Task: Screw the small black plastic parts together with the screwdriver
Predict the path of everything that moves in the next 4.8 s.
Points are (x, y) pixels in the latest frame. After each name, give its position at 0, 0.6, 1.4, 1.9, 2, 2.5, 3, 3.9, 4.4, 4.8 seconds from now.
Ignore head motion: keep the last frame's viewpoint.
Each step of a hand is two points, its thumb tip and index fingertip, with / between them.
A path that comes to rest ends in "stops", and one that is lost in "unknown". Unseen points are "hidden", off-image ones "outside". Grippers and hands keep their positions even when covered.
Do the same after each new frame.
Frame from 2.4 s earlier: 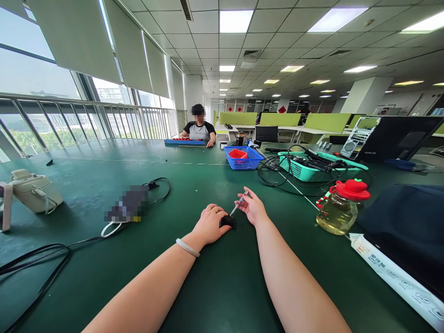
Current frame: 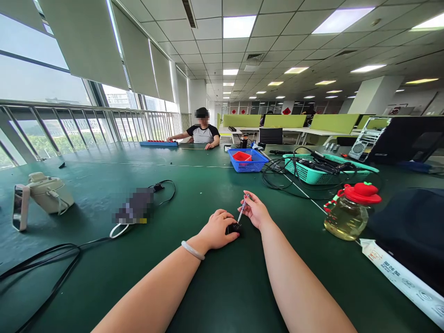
larger black plastic part: (232, 228) (232, 228) (230, 226) (230, 227) (231, 227) (230, 226) (230, 225) (228, 223) stops
left hand: (238, 236)/(238, 226) (238, 236)/(237, 226) (237, 233)/(236, 223) (237, 233)/(237, 224) (237, 233)/(237, 224) (235, 232)/(236, 223) (235, 232)/(236, 222) (233, 229)/(232, 220) (230, 226)/(231, 219) (230, 224)/(228, 218)

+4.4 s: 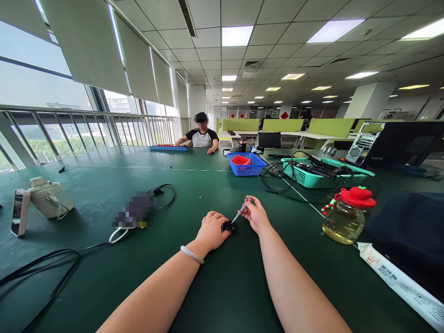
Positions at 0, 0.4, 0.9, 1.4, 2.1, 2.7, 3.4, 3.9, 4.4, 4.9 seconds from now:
silver screwdriver: (241, 211) (241, 219) (242, 208) (233, 200) (236, 204) (233, 208) (233, 206) (254, 209) (248, 220) (247, 213)
left hand: (230, 230)/(230, 223) (229, 228)/(228, 222) (225, 226)/(223, 218) (224, 226)/(222, 218) (226, 226)/(224, 219) (226, 228)/(221, 219) (226, 227)/(222, 220) (221, 215)/(222, 206) (217, 221)/(222, 208) (243, 241)/(239, 227)
right hand: (243, 197)/(247, 198) (239, 201)/(241, 199) (245, 195)/(251, 194) (229, 202)/(229, 195) (236, 198)/(239, 192) (233, 201)/(234, 196) (234, 200)/(235, 194) (268, 197)/(267, 198) (246, 199)/(246, 200) (252, 195)/(254, 199)

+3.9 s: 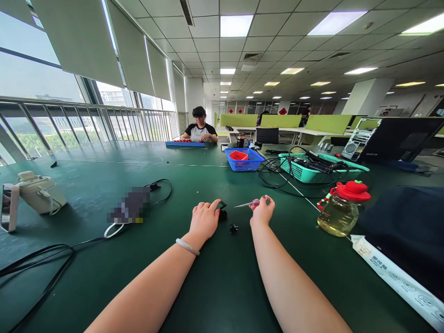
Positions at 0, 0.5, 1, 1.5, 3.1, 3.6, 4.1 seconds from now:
silver screwdriver: (250, 203) (245, 214) (244, 207) stops
larger black plastic part: (222, 215) (222, 215) (228, 226) (208, 241) hidden hidden (96, 260)
smaller black plastic part: (234, 228) (234, 228) (233, 229) hidden (121, 244) stops
left hand: (218, 209)/(219, 200) (214, 216)/(219, 203) (240, 235)/(236, 221) (215, 247)/(213, 241) (120, 235)/(119, 232) (118, 236)/(121, 235) (97, 260)/(100, 247)
right hand: (264, 192)/(264, 193) (243, 194)/(243, 194) (249, 190)/(251, 193) stops

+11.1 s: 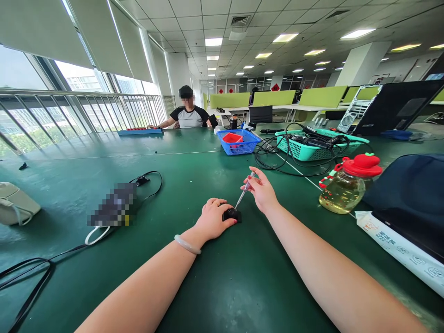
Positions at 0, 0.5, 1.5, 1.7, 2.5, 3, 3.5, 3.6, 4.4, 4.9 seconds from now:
right hand: (247, 176)/(248, 168) (244, 181)/(245, 174) (242, 185)/(243, 176) (243, 185)/(243, 176) (242, 185)/(243, 176) (243, 185)/(243, 176) (244, 185)/(244, 176) (243, 185)/(243, 176) (242, 183)/(245, 174) (243, 179)/(243, 174)

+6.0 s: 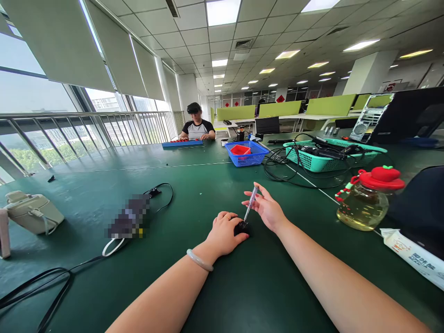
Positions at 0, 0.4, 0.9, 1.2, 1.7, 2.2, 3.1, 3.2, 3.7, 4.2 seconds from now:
right hand: (252, 193)/(253, 183) (250, 195)/(253, 184) (248, 196)/(254, 186) (251, 194)/(254, 187) (248, 196)/(255, 189) (250, 196)/(257, 189) (252, 196)/(253, 185) (251, 196)/(254, 186) (249, 197)/(255, 189) (250, 196)/(260, 192)

